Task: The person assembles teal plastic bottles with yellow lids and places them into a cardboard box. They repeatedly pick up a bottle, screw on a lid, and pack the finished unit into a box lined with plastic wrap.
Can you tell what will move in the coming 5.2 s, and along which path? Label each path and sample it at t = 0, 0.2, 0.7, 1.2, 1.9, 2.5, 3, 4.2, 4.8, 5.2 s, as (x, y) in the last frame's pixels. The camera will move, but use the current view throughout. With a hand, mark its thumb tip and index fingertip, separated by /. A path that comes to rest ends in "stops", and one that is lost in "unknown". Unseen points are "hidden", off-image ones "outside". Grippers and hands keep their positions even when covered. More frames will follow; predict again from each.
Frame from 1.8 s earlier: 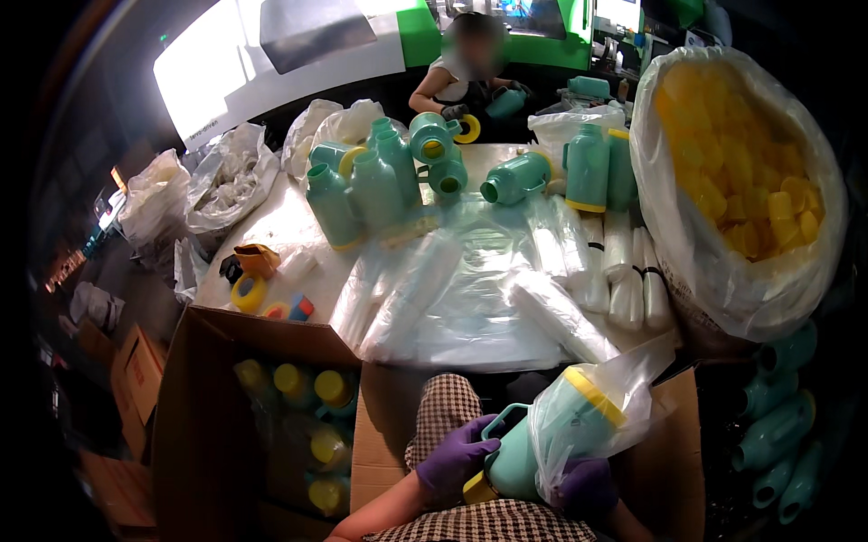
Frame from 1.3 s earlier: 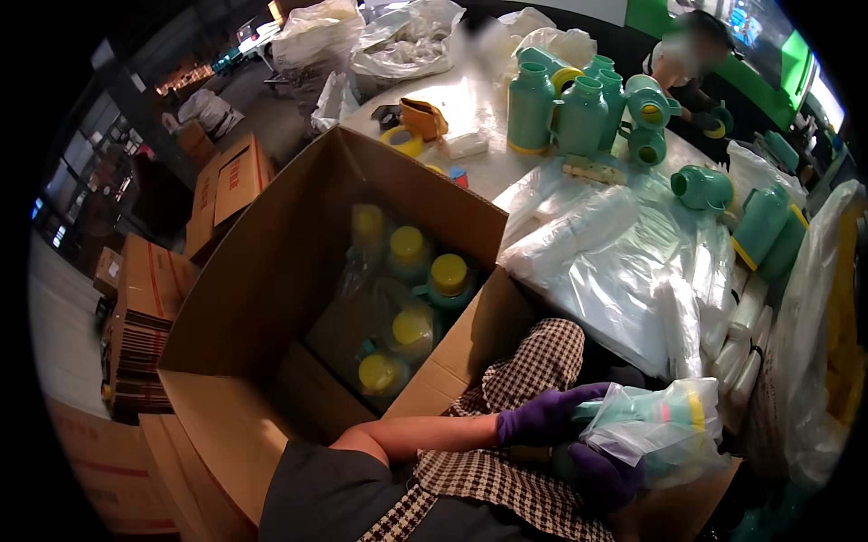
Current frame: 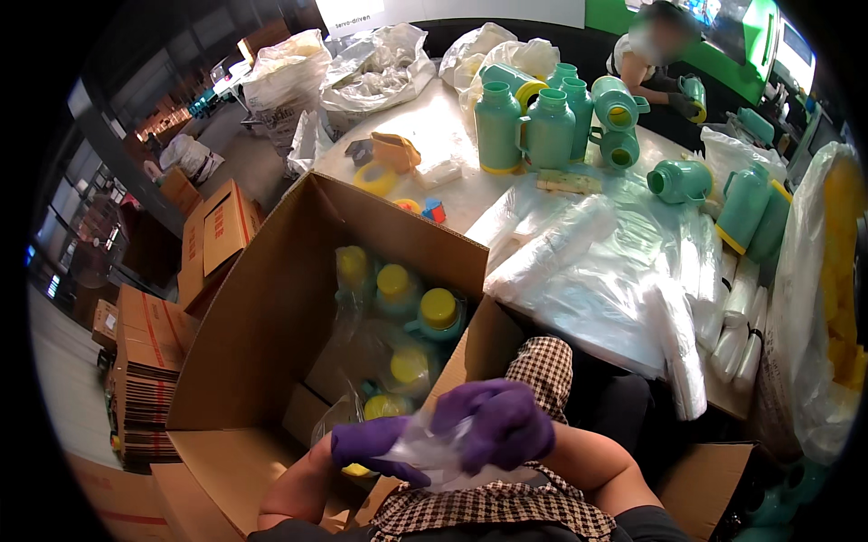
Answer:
clear plastic bag: (441, 454) (465, 372) (537, 308) (527, 301) (566, 299) (516, 324) stops
teal bottle with yellow base: (614, 103) (614, 103) (614, 103) (614, 103) (646, 101) (582, 432) (566, 417) (597, 421) (572, 405) (568, 415)
thin metal ring: hidden hidden hidden hidden hidden hidden hidden (605, 393) (575, 373) (570, 403)
left hand: (417, 470)/(424, 446) (399, 353)/(391, 339) (489, 297)/(466, 285) (440, 317)/(440, 281) (505, 374)/(511, 347) (596, 382)/(597, 363) (581, 348)/(578, 345) (593, 396)/(606, 337) (575, 389)/(572, 336) (569, 394)/(566, 361)
right hand: (456, 454)/(457, 463) (531, 346)/(523, 348) (608, 313)/(596, 307) (688, 126)/(705, 108) (659, 117)/(665, 113) (683, 447)/(706, 431) (703, 532)/(703, 531) (635, 404)/(631, 414) (604, 377)/(593, 365) (605, 384)/(597, 369)

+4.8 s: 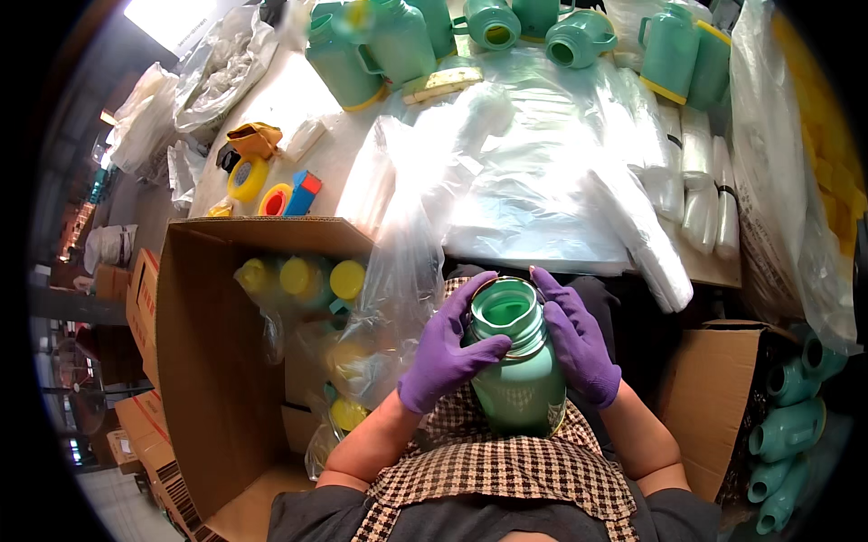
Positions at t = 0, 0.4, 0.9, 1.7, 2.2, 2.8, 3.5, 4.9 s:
clear plastic bag: (393, 291) (393, 291) (393, 291) (393, 291) (393, 291) (393, 291) (393, 291) (457, 284)
teal bottle with yellow base: (515, 359) (518, 370) (524, 412) (534, 327) (484, 317) (550, 213) (464, 305) (582, 392)
thin metal ring: (507, 316) (517, 349) (522, 391) (512, 399) (507, 404) (620, 254) hidden hidden
yellow cup lid: hidden hidden hidden hidden hidden (707, 316) (505, 409) (510, 407)
left hand: (512, 340)/(488, 271) (509, 344)/(496, 298) (506, 385)/(507, 332) (467, 347)/(473, 283) (449, 349)/(439, 287) (526, 275)/(492, 211) (436, 335)/(402, 282) (456, 186)/(448, 189)
right hand: (546, 307)/(529, 294) (552, 313)/(536, 297) (559, 351)/(548, 341) (814, 204)/(813, 209) (808, 212)/(826, 198) (689, 340)/(740, 320) (548, 425)/(552, 413) (537, 216)/(518, 211)

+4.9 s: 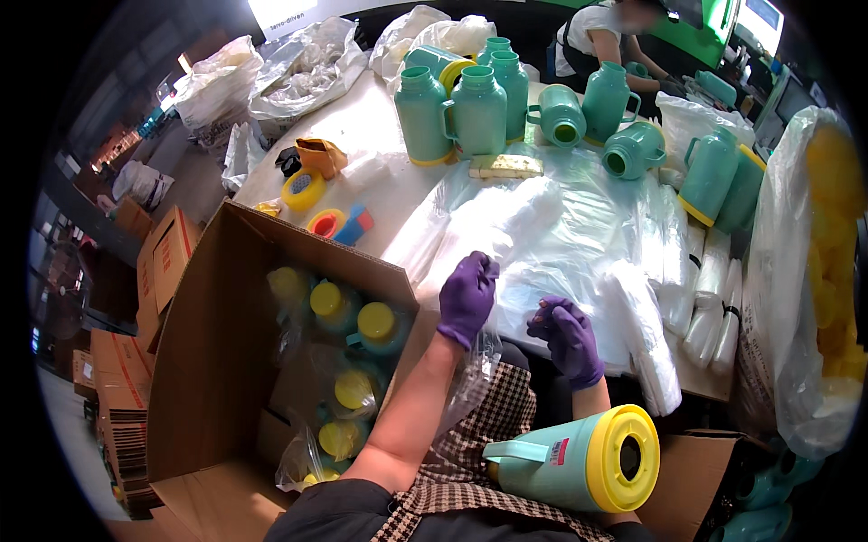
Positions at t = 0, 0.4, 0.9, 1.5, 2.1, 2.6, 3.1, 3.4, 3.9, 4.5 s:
clear plastic bag: (477, 352) (525, 340) (548, 336) (633, 410) (633, 452) (700, 420) (641, 379) (252, 463) (297, 504) hidden
teal bottle with yellow base: (576, 461) (576, 461) (576, 461) (574, 430) (585, 454) (625, 431) (623, 359) (272, 430) (316, 513) hidden
yellow cup lid: (494, 470) hidden hidden hidden hidden (527, 491) (395, 486) (307, 465) (305, 520) hidden
left hand: (497, 267)/(489, 268) (519, 400)/(526, 394) (486, 322)/(498, 321) (537, 407)/(538, 372) (503, 505)/(525, 482) (555, 425)/(569, 415) (577, 402)/(576, 377) (286, 385)/(273, 336) (303, 491)/(294, 484) (289, 404)/(283, 397)
right hand: (560, 310)/(544, 302) (556, 322)/(544, 325) (594, 343)/(600, 336) (559, 514)/(563, 490) (528, 520)/(518, 509) (608, 480)/(607, 478) (571, 412)/(576, 406) (549, 424)/(545, 409) (567, 406)/(558, 394) (707, 236)/(702, 230)

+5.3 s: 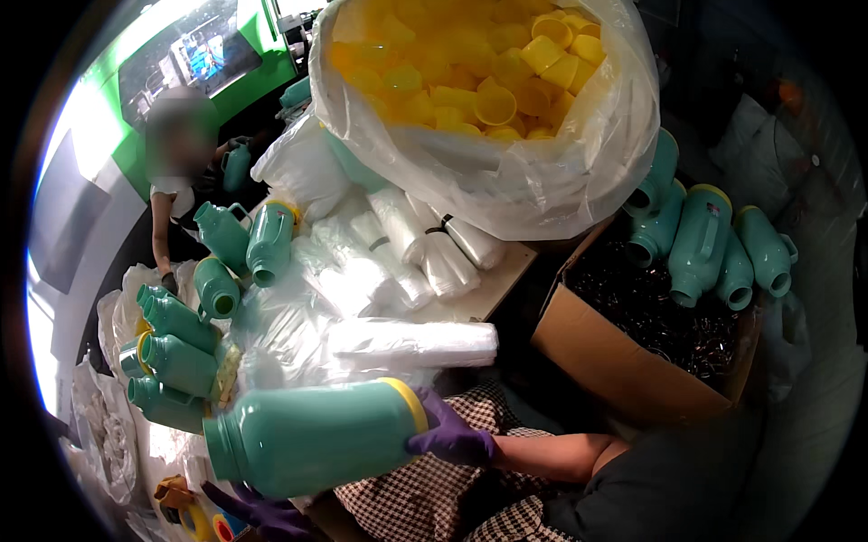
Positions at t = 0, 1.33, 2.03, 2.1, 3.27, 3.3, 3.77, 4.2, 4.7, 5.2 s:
teal bottle with yellow base: (319, 436) (434, 501) (430, 512) (432, 512) (439, 475) (439, 472) (322, 495) (486, 472) (476, 464) (489, 476)
thin metal ring: hidden (433, 410) (421, 504) (425, 505) hidden hidden (352, 509) hidden hidden hidden
clear plastic bag: hidden hidden hidden hidden hidden hidden hidden (331, 383) (338, 476) (342, 429)
left hand: (246, 516)/(212, 473) (386, 484)/(374, 452) (412, 512)/(375, 484) (410, 517)/(384, 487) (425, 522)/(378, 491) (420, 520)/(375, 488) (340, 528)/(339, 503) (472, 531)/(446, 520) (458, 523)/(432, 511) outside/(444, 527)
right hand: (402, 444)/(395, 396) (479, 390)/(444, 358) (421, 476)/(396, 462) (425, 476)/(402, 466) (514, 123)/(516, 102) (522, 129)/(525, 110) (487, 380)/(475, 379) (339, 344)/(324, 319) (359, 451)/(351, 443) (426, 483)/(405, 476)

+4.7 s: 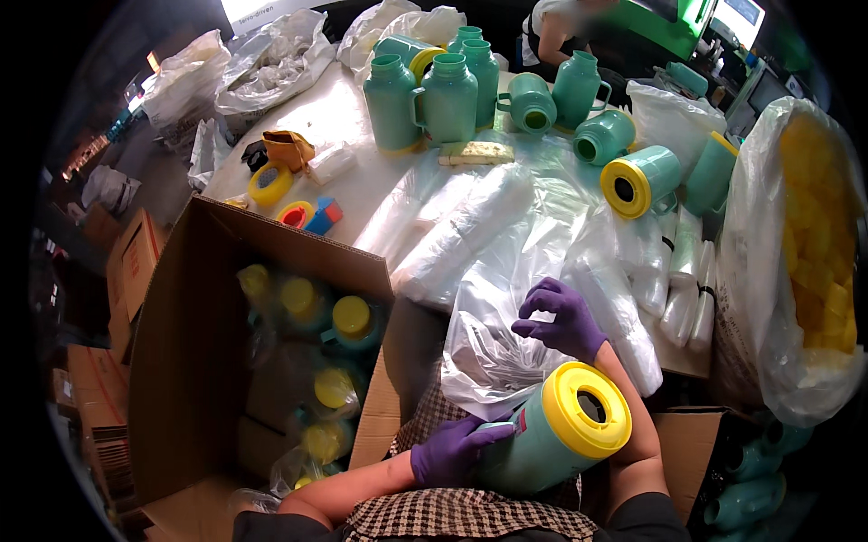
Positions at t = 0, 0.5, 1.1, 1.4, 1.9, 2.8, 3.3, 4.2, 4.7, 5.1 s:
teal bottle with yellow base: (553, 431) (561, 451) (566, 433) (566, 433) (580, 390) (250, 404) hidden hidden hidden (282, 380)
yellow cup lid: hidden hidden hidden hidden hidden (242, 411) hidden hidden hidden (273, 385)
clear plastic bag: (502, 325) (527, 298) (520, 274) (551, 312) (628, 353) (269, 387) hidden hidden hidden (286, 359)
teal bottle with yellow base: (449, 99) (449, 99) (449, 99) (449, 99) (449, 99) (449, 99) (449, 99) (505, 394) (499, 409) (509, 419)
left hand: (486, 450)/(507, 426) (477, 480)/(514, 451) (477, 333)/(480, 321) (508, 307)/(514, 315) (518, 448)/(534, 415) (268, 378)/(264, 367) (318, 355)/(309, 345) (555, 382)/(585, 307) (544, 377)/(552, 344) (521, 394)/(530, 365)
right hand: (521, 326)/(527, 315) (500, 397)/(498, 375) (516, 332)/(509, 312) (565, 311)/(556, 292) (582, 423)/(583, 409) outside (499, 131)/(504, 91) (611, 411)/(627, 392) (699, 440)/(702, 451) (748, 473)/(744, 479)

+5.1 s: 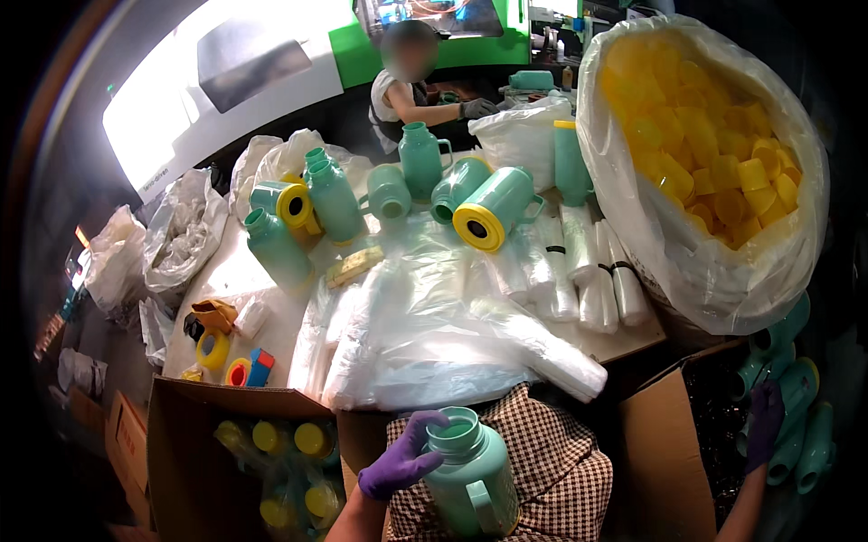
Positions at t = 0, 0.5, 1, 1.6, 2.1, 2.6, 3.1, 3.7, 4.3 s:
teal bottle with yellow base: (469, 474) (465, 462) (467, 447) (479, 478) (478, 483) (482, 500) (496, 507) (508, 492) (493, 514)
thin metal ring: hidden (518, 356) (469, 426) (473, 465) (473, 473) (474, 502) (491, 520) (494, 494) (481, 520)
left hand: (443, 453)/(446, 427) (423, 443)/(432, 425) (415, 434)/(430, 400) (443, 451)/(459, 423) (447, 468)/(447, 431) (439, 489)/(449, 460) (453, 501)/(461, 481) (462, 486)/(470, 455) (447, 501)/(462, 479)
right hand: (755, 389)/(755, 396) (526, 385)/(529, 376) (493, 454)/(480, 444) (492, 464)/(498, 453) (499, 452)/(493, 436) (507, 472)/(503, 462) (517, 477)/(495, 461) (529, 462)/(499, 452) (505, 481)/(490, 473)

